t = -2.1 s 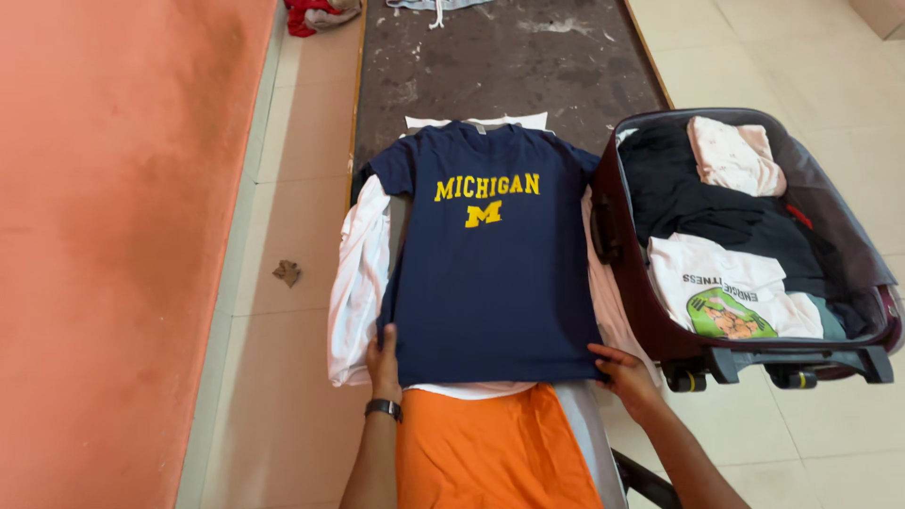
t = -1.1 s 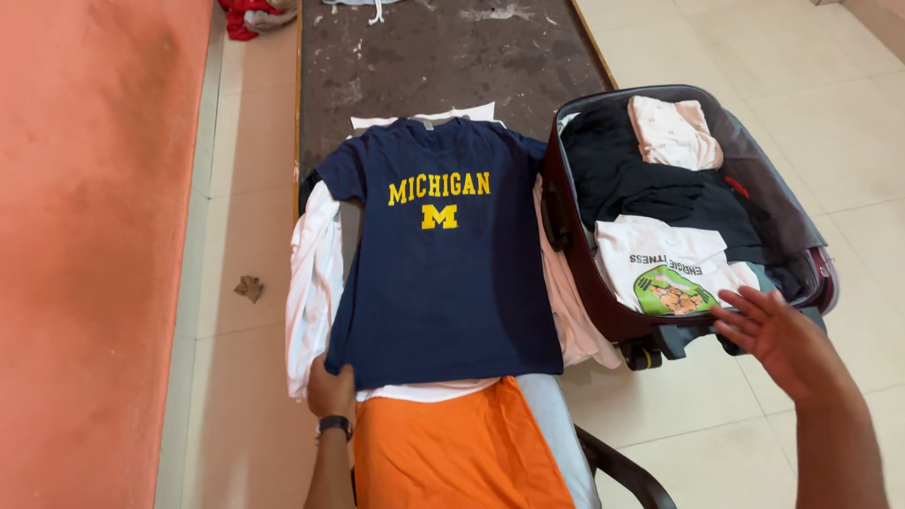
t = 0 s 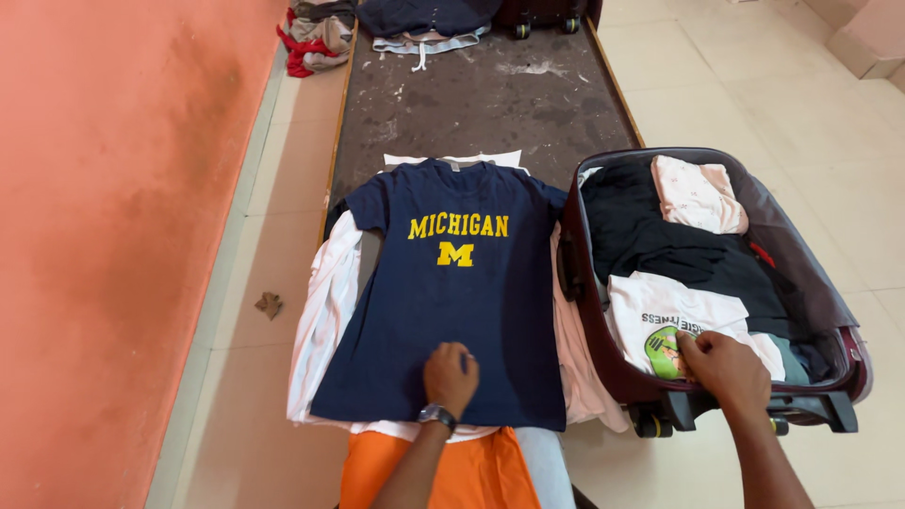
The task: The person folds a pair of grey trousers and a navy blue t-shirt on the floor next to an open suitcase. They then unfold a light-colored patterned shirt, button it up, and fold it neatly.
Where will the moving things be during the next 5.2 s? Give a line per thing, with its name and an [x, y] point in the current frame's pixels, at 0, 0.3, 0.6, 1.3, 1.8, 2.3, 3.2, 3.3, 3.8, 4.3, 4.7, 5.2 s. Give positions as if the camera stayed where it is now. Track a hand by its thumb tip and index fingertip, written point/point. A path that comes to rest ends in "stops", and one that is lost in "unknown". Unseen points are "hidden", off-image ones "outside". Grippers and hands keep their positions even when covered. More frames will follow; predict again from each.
light pink patterned polo shirt: [697, 195] [697, 195] [697, 195] [691, 178] [692, 178] [688, 171] [527, 151] [482, 205] [435, 257] [454, 282] [454, 282] [452, 274]
left hand: [470, 354]/[464, 353] [499, 359]/[486, 367] [505, 373]/[489, 377] [500, 372]/[490, 382] [499, 369]/[490, 379] [498, 373]/[492, 380] [506, 376]/[500, 385] [508, 375]/[501, 381] [509, 376]/[502, 380] [507, 381]/[500, 378] [505, 380]/[499, 375] [490, 345]/[488, 340]
right hand: [679, 336]/[694, 353] [682, 328]/[695, 342] [684, 326]/[693, 339] [648, 205]/[680, 194] [663, 209]/[695, 191] [687, 196]/[701, 190] [569, 179]/[573, 173] [524, 220]/[524, 216] [469, 271]/[462, 269] [481, 298]/[477, 296] [480, 298]/[476, 296] [477, 295]/[479, 288]

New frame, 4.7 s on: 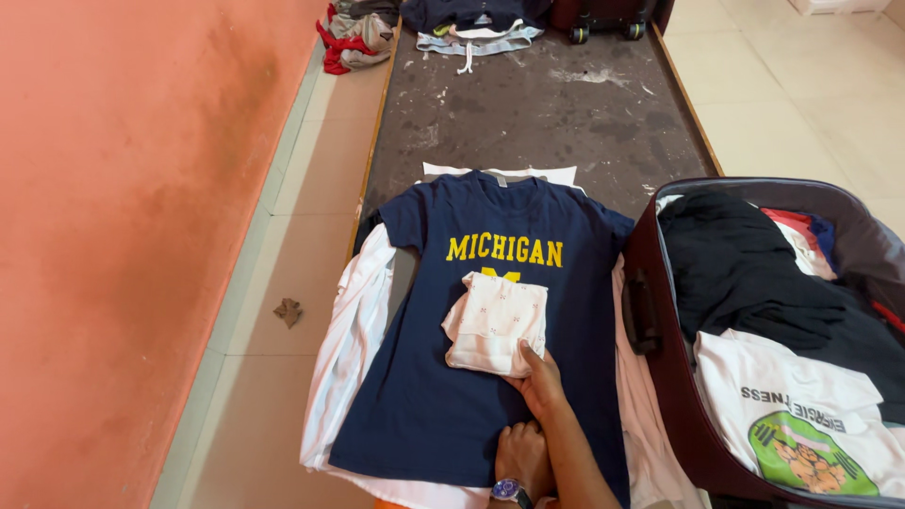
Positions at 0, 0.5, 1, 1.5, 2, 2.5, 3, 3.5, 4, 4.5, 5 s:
left hand: [550, 445]/[542, 435] [535, 402]/[531, 394] [454, 329]/[479, 328] [455, 348]/[456, 340] [484, 355]/[459, 328] [472, 342]/[454, 325] [478, 344]/[467, 335] [475, 355]/[454, 328] [462, 357]/[458, 347] [458, 380]/[467, 375] [474, 381]/[465, 373]
right hand: [524, 343]/[518, 338] [523, 341]/[523, 329] [531, 331]/[528, 310] [514, 348]/[519, 331] [512, 348]/[527, 331] [508, 344]/[531, 316] [510, 342]/[525, 327] [510, 343]/[531, 324] [508, 349]/[533, 327] [517, 367]/[514, 353] [507, 385]/[510, 378]

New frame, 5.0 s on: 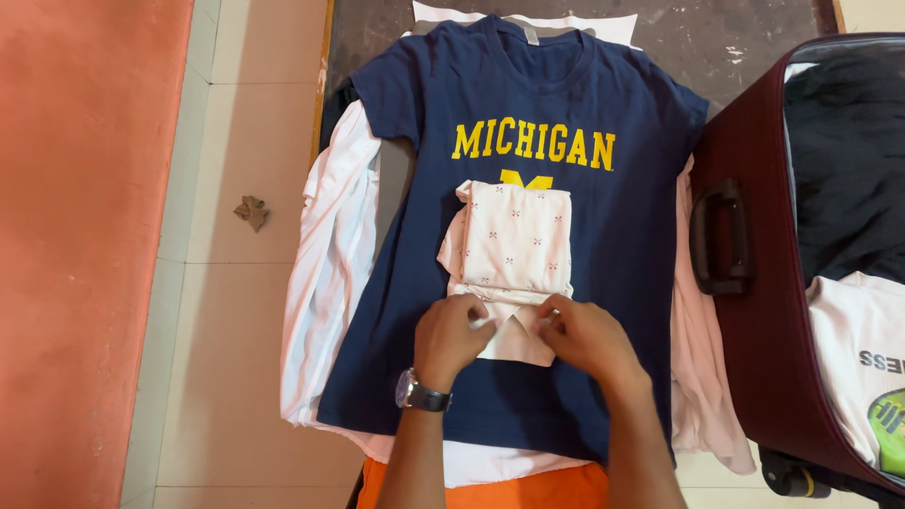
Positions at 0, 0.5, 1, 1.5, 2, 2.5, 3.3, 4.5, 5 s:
light pink patterned polo shirt: [512, 266] [512, 266] [515, 260] [514, 256] [509, 254] [531, 227] [518, 225] [524, 226] [539, 211]
left hand: [496, 325]/[484, 315] [489, 294]/[459, 259] [486, 288]/[457, 256] [509, 283]/[517, 289] [484, 274]/[497, 279] [485, 129]/[496, 120] [483, 289]/[455, 266] [522, 123]/[500, 134] [514, 93]/[518, 105]
right hand: [538, 331]/[540, 320] [536, 303]/[539, 295] [538, 305]/[534, 284] [538, 307]/[535, 271] [534, 310]/[526, 287] [524, 313]/[527, 285] [545, 299]/[571, 269] [512, 304]/[530, 292] [508, 304]/[529, 293]

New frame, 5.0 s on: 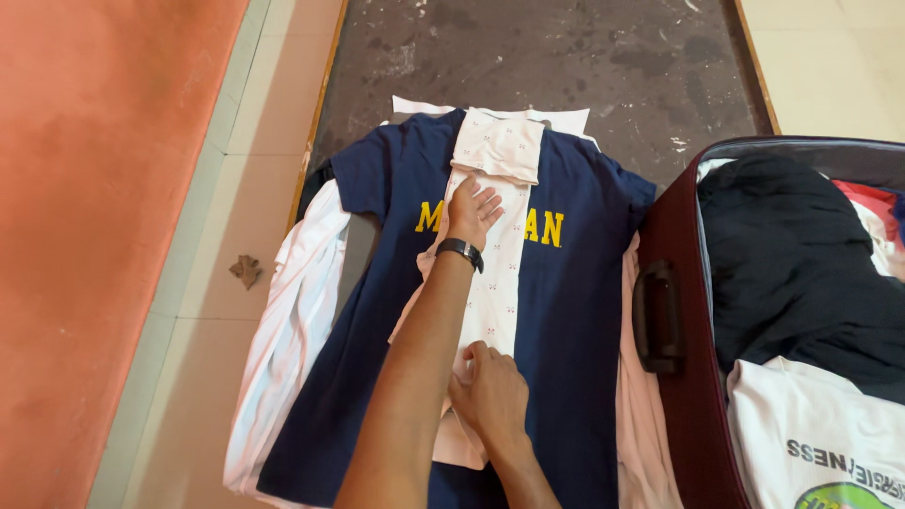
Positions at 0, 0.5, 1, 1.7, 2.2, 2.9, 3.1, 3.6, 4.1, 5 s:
light pink patterned polo shirt: [488, 280] [477, 262] [486, 251] [466, 267] [467, 266] [474, 268] [477, 263] [504, 251] [522, 255] [515, 266]
left hand: [472, 173]/[480, 182] [488, 129]/[493, 130] [484, 241]/[486, 232] [415, 353]/[372, 324] [445, 364]/[447, 356] [463, 328]/[462, 323] [505, 224]/[494, 228] [598, 146]/[585, 115] [536, 312]/[526, 275] [459, 362]/[460, 359]
right hand: [445, 369]/[467, 359] [457, 367]/[470, 363] [446, 367]/[464, 352] [453, 355]/[463, 354] [474, 339]/[464, 342] [526, 336]/[525, 332] [525, 341]/[524, 324] [613, 363]/[590, 343] [610, 364]/[637, 342] [479, 359]/[502, 333]

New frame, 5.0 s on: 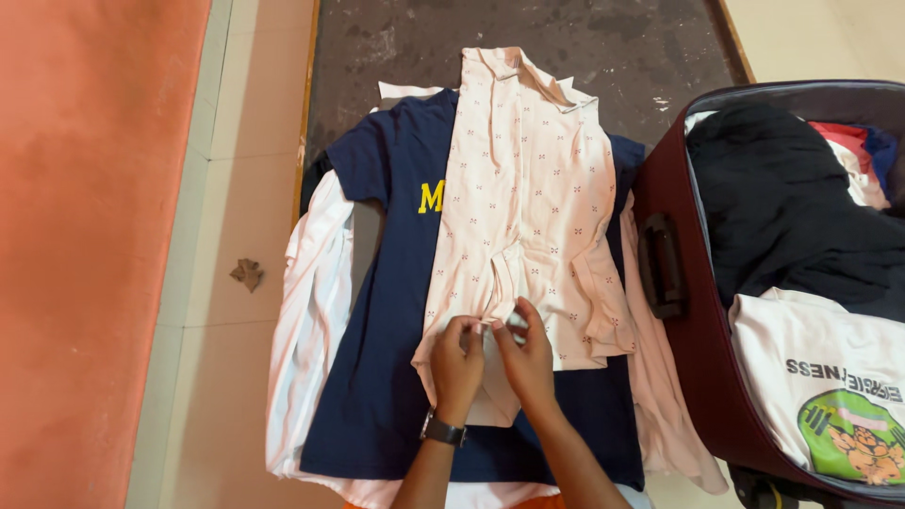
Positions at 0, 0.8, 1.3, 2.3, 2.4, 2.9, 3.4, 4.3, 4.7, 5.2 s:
light pink patterned polo shirt: [520, 233] [525, 231] [518, 228] [487, 223] [486, 234] [489, 234] [485, 226] [487, 234] [486, 233] [511, 252]
left hand: [479, 328]/[478, 326] [479, 325]/[457, 299] [471, 294]/[474, 275] [383, 301]/[353, 279] [382, 301]/[351, 279] [382, 303]/[350, 281] [385, 301]/[345, 279] [434, 351]/[409, 340] [439, 350]/[416, 330] [483, 382]/[473, 312]
right hand: [497, 323]/[515, 297] [478, 336]/[490, 285] [490, 332]/[495, 292] [479, 334]/[481, 308] [485, 329]/[480, 306] [487, 318]/[507, 283] [749, 388]/[875, 359] [543, 428]/[610, 355] outside [530, 366]/[529, 322]

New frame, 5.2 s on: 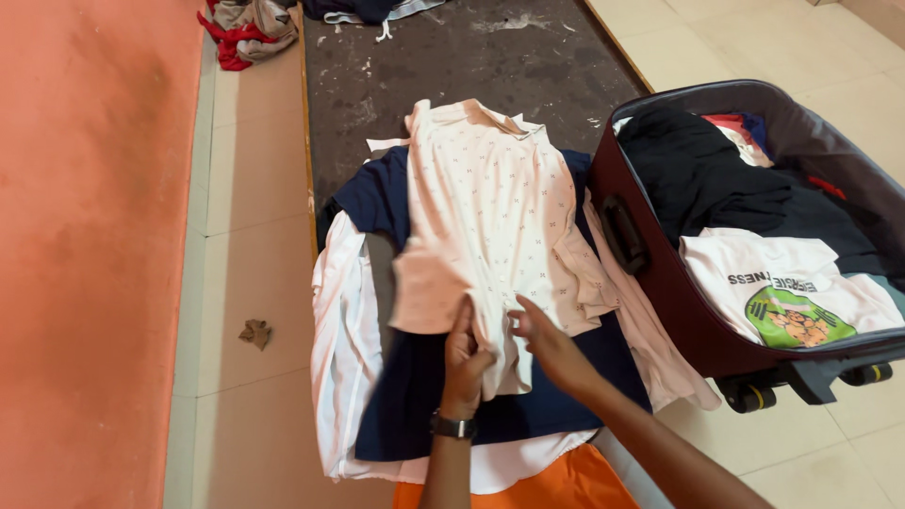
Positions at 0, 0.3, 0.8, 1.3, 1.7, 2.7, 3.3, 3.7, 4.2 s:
light pink patterned polo shirt: [495, 243] [483, 249] [470, 326] [467, 362] [476, 343] [468, 268] [469, 291] [491, 313] [467, 322]
left hand: [492, 352]/[473, 299] [509, 410]/[533, 377] [483, 381]/[490, 356] [511, 366]/[513, 343] [506, 363]/[505, 341] [382, 348]/[383, 295] [448, 332]/[454, 340] [433, 323]/[456, 305] [431, 327]/[446, 316]
right hand: [525, 322]/[519, 298] [498, 328]/[487, 320] [463, 492]/[455, 492] [451, 420]/[449, 385] [517, 291]/[514, 265] [511, 259]/[514, 201] [504, 321]/[508, 322] [549, 367]/[528, 336] [525, 373]/[519, 387]

